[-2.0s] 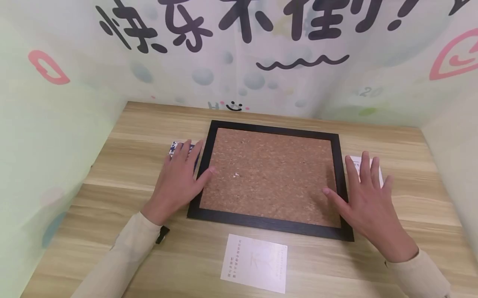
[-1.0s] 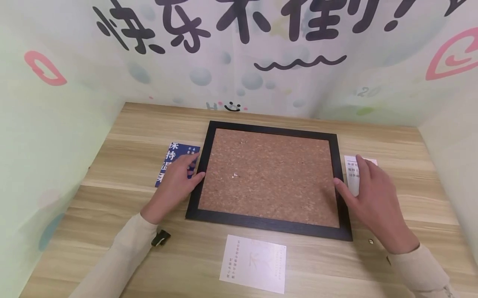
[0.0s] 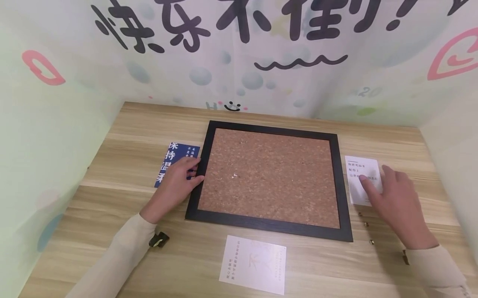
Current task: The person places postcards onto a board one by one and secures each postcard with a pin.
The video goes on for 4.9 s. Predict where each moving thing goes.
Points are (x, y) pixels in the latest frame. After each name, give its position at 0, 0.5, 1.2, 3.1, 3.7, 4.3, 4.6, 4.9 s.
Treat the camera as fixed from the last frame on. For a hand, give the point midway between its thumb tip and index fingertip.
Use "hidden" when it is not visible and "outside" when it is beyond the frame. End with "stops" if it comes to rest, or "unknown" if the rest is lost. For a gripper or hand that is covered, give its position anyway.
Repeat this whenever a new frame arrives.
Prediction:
white postcard with three lines of dark text: (364, 180) (364, 180) (363, 181) (370, 180) (374, 171) (347, 166) (334, 165) (322, 166)
right hand: (372, 174) (375, 185) (373, 194) (390, 192) (386, 190) (363, 183) (352, 182) (340, 183)

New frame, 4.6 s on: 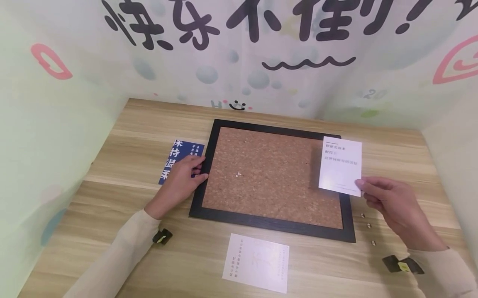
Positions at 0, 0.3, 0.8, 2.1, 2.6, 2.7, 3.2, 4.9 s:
white postcard with three lines of dark text: (341, 166) (329, 166) (306, 165) (266, 161) (251, 154) (250, 153) (241, 151) (235, 152)
right hand: (356, 183) (344, 184) (319, 182) (281, 174) (266, 168) (264, 167) (256, 163) (248, 165)

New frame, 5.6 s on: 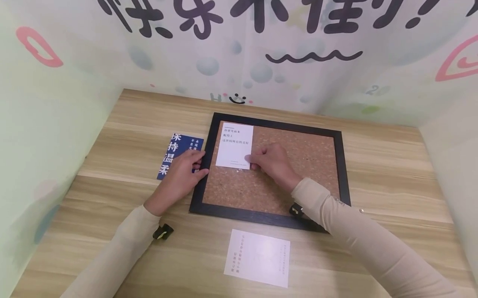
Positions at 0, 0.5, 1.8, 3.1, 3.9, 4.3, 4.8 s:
right hand: (249, 160) (249, 161) (319, 171) (366, 193) (374, 223) (369, 232) (370, 238)

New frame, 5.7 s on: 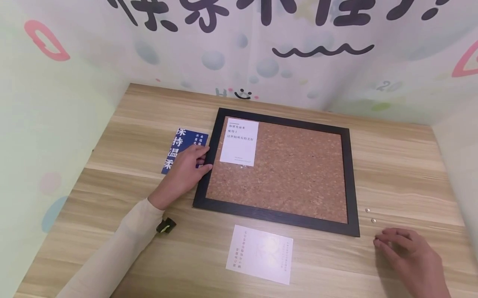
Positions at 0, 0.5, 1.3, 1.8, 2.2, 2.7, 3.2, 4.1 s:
small metal thumbtack: (376, 238) (383, 235) (382, 230) (379, 226) (376, 221) (361, 207) (341, 192) (302, 164)
left hand: (209, 157) (209, 157) (211, 156) (219, 153) (222, 152) stops
right hand: (375, 244) (383, 238) (382, 232) (379, 229) (375, 224) (362, 208) (339, 193) (302, 165)

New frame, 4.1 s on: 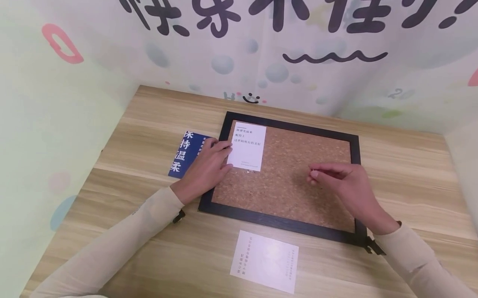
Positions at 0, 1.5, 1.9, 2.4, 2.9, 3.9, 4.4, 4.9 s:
small metal thumbtack: (310, 171) (279, 131) (270, 129) (267, 126) (263, 128) stops
right hand: (309, 172) (279, 133) (270, 131) (266, 127) stops

